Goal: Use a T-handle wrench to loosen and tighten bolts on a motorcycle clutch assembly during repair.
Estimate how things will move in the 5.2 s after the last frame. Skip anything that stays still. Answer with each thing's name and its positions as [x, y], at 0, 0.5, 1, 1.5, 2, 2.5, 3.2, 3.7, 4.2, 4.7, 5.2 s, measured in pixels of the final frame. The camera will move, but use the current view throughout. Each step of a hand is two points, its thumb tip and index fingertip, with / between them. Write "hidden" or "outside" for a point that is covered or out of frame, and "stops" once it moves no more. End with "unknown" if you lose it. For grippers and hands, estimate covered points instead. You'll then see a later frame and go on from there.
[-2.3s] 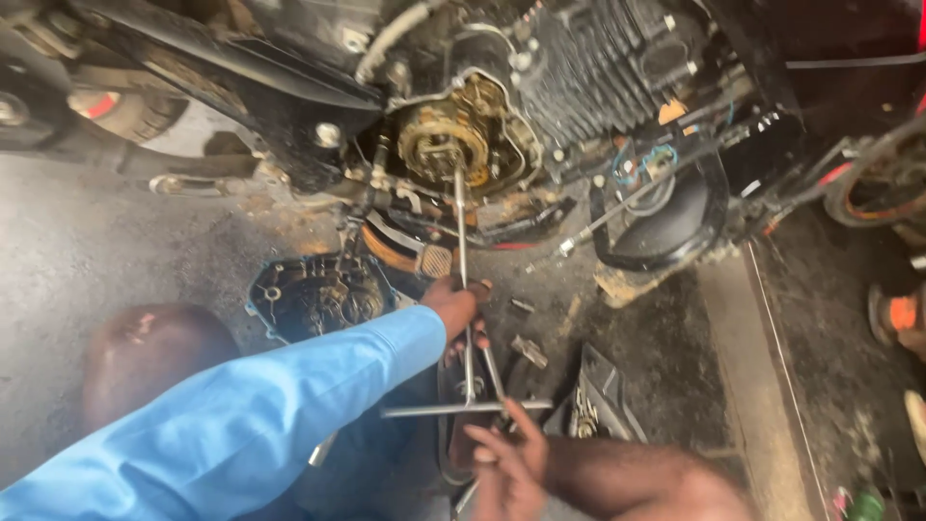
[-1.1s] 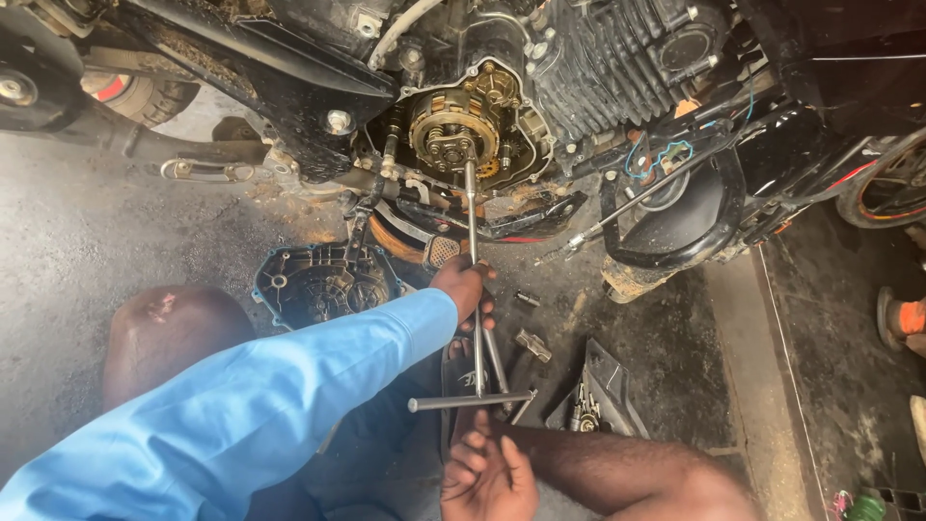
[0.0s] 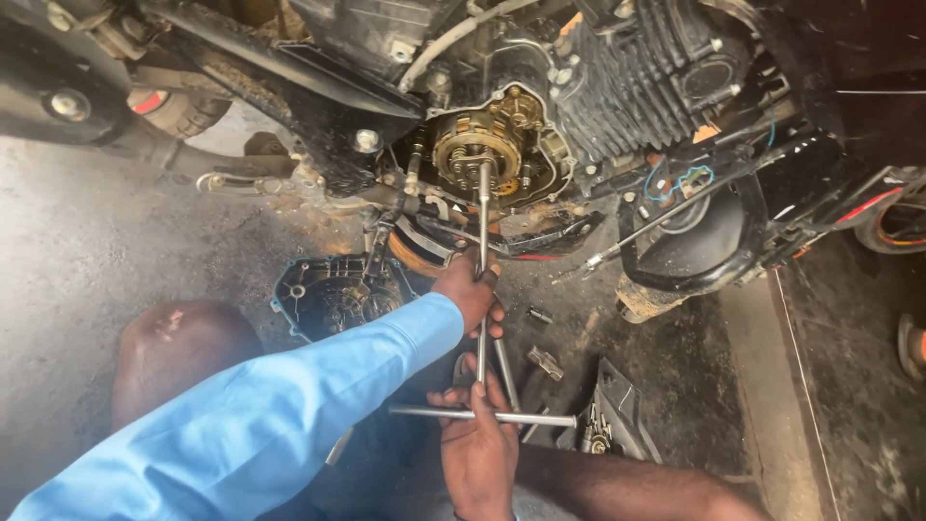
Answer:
left hand: [497, 269]/[495, 257] [498, 261]/[489, 246] [489, 255]/[488, 240] [488, 385]/[471, 349] [419, 387]/[429, 372] [485, 388]/[453, 389] [444, 402]/[435, 409] [445, 394]/[443, 405] [443, 408]/[461, 425] [438, 407]/[454, 436] [428, 401]/[469, 422]
right hand: [480, 387]/[469, 359] [486, 384]/[467, 355] [466, 408]/[488, 334] [481, 298]/[467, 292] [476, 308]/[466, 312] [465, 298]/[451, 302] [472, 302]/[460, 301] [464, 310]/[452, 300] [468, 305]/[455, 294] [468, 299]/[456, 289] [469, 301]/[461, 284]

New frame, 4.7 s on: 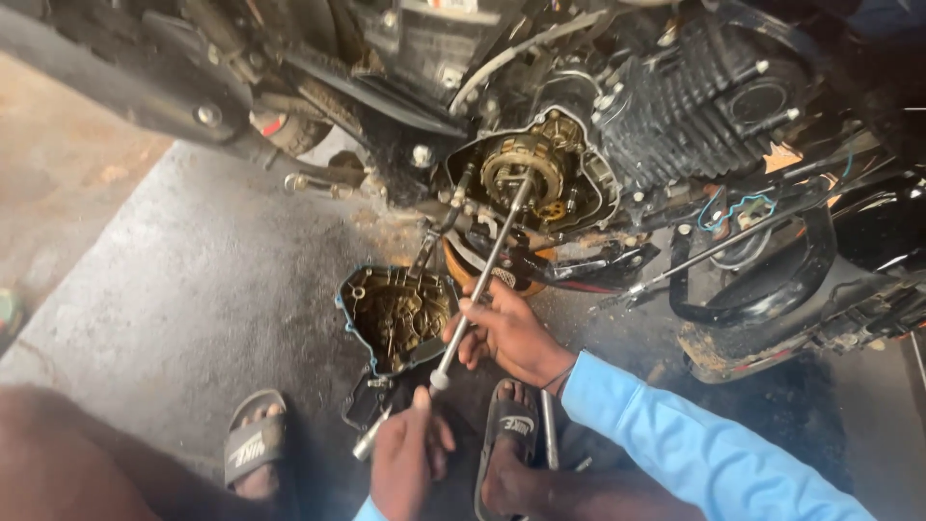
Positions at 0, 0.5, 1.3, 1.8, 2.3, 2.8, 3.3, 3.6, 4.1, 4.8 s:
left hand: [422, 400]/[439, 438] [410, 389]/[452, 424] [446, 389]/[429, 379] [449, 393]/[425, 372] [447, 394]/[422, 381] [420, 394]/[433, 401] [440, 404]/[440, 414] [450, 401]/[421, 389] [456, 381]/[448, 358] [466, 416]/[468, 371]

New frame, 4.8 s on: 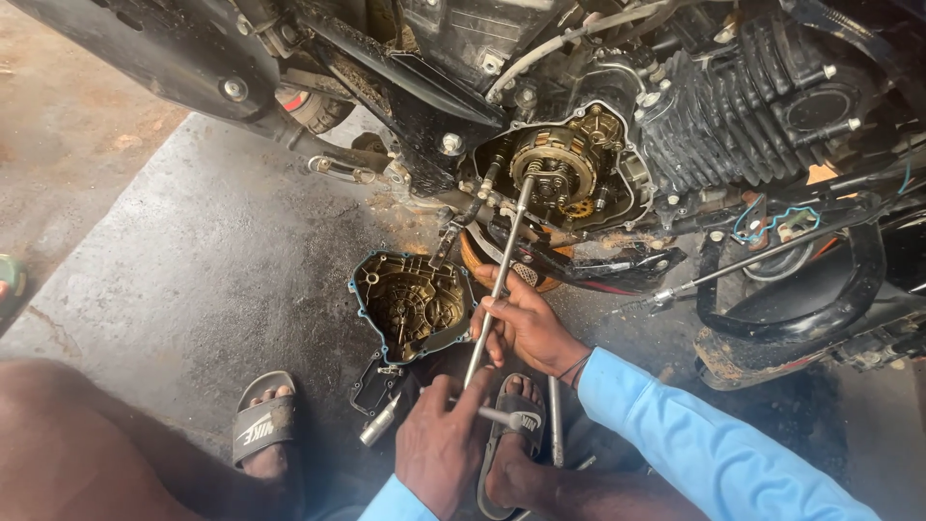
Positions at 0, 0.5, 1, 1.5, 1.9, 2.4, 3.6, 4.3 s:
left hand: [478, 416]/[483, 370] [458, 386]/[458, 364] [427, 392]/[395, 364] [401, 393]/[393, 332] [440, 395]/[440, 326] [437, 424]/[438, 342] [496, 410]/[483, 387] [493, 432]/[497, 389]
right hand: [490, 299]/[479, 271] [480, 308]/[464, 300] [475, 311]/[467, 313] [473, 307]/[474, 299] [480, 301]/[483, 291] [485, 298]/[487, 275] [498, 300]/[494, 278] [501, 301]/[491, 274]

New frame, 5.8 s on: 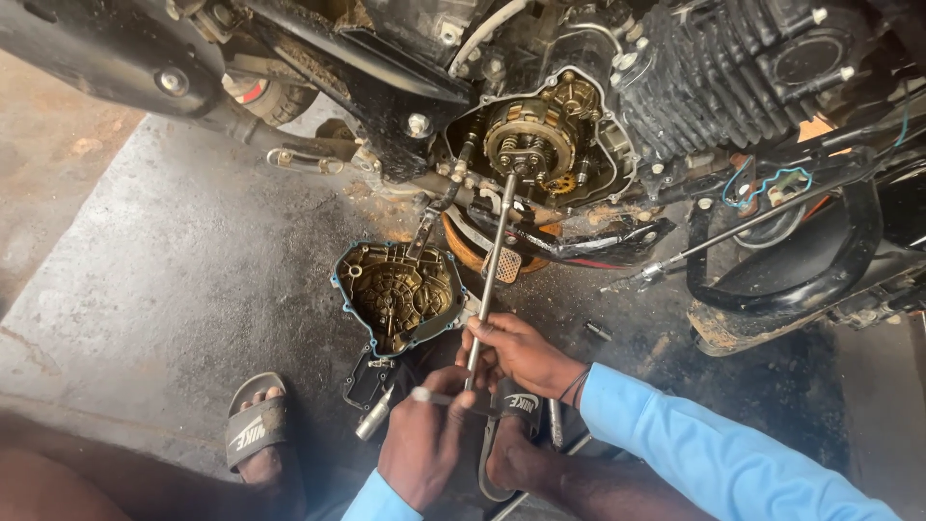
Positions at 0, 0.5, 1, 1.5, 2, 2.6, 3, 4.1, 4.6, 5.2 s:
left hand: [467, 391]/[465, 376] [401, 401]/[375, 374] [471, 447]/[474, 362] [515, 470]/[518, 421] [515, 476]/[520, 428] [472, 432]/[472, 357] [498, 476]/[509, 403] [437, 453]/[434, 414] [457, 482]/[475, 424] [441, 430]/[420, 360]
right hand: [475, 321]/[469, 346] [480, 324]/[467, 332] [470, 316]/[470, 313] [470, 311]/[471, 296] [469, 305]/[471, 284] [474, 302]/[476, 276] [478, 294]/[480, 265] [465, 326]/[460, 326] [474, 314]/[472, 310] [472, 308]/[472, 299]

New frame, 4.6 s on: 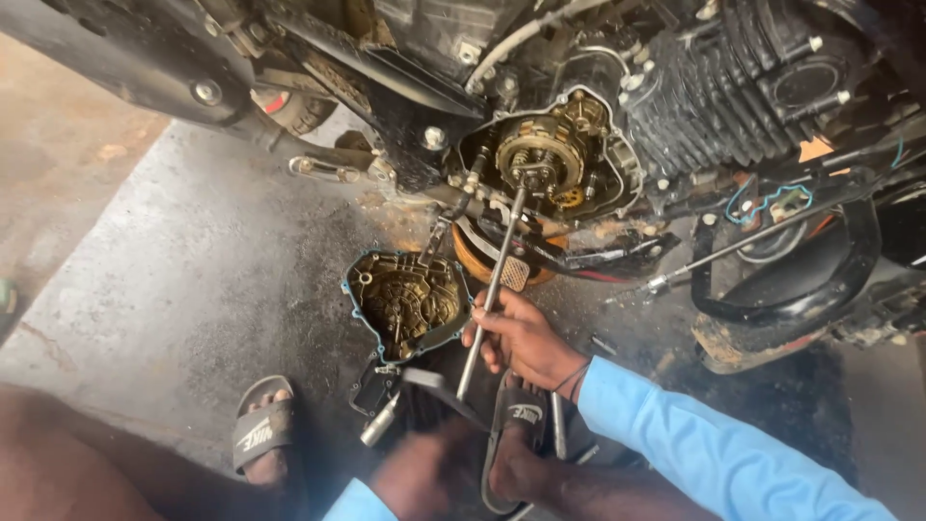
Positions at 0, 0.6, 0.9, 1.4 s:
steel T-handle socket wrench: [485, 316] [480, 315] [496, 319] [511, 328]
left hand: [461, 474]/[479, 418] [447, 421]/[428, 354] [496, 428]/[471, 372] [501, 413]/[490, 367]
right hand: [480, 311]/[478, 307] [478, 305]/[478, 297] [492, 312]/[492, 305] [507, 315]/[500, 304]

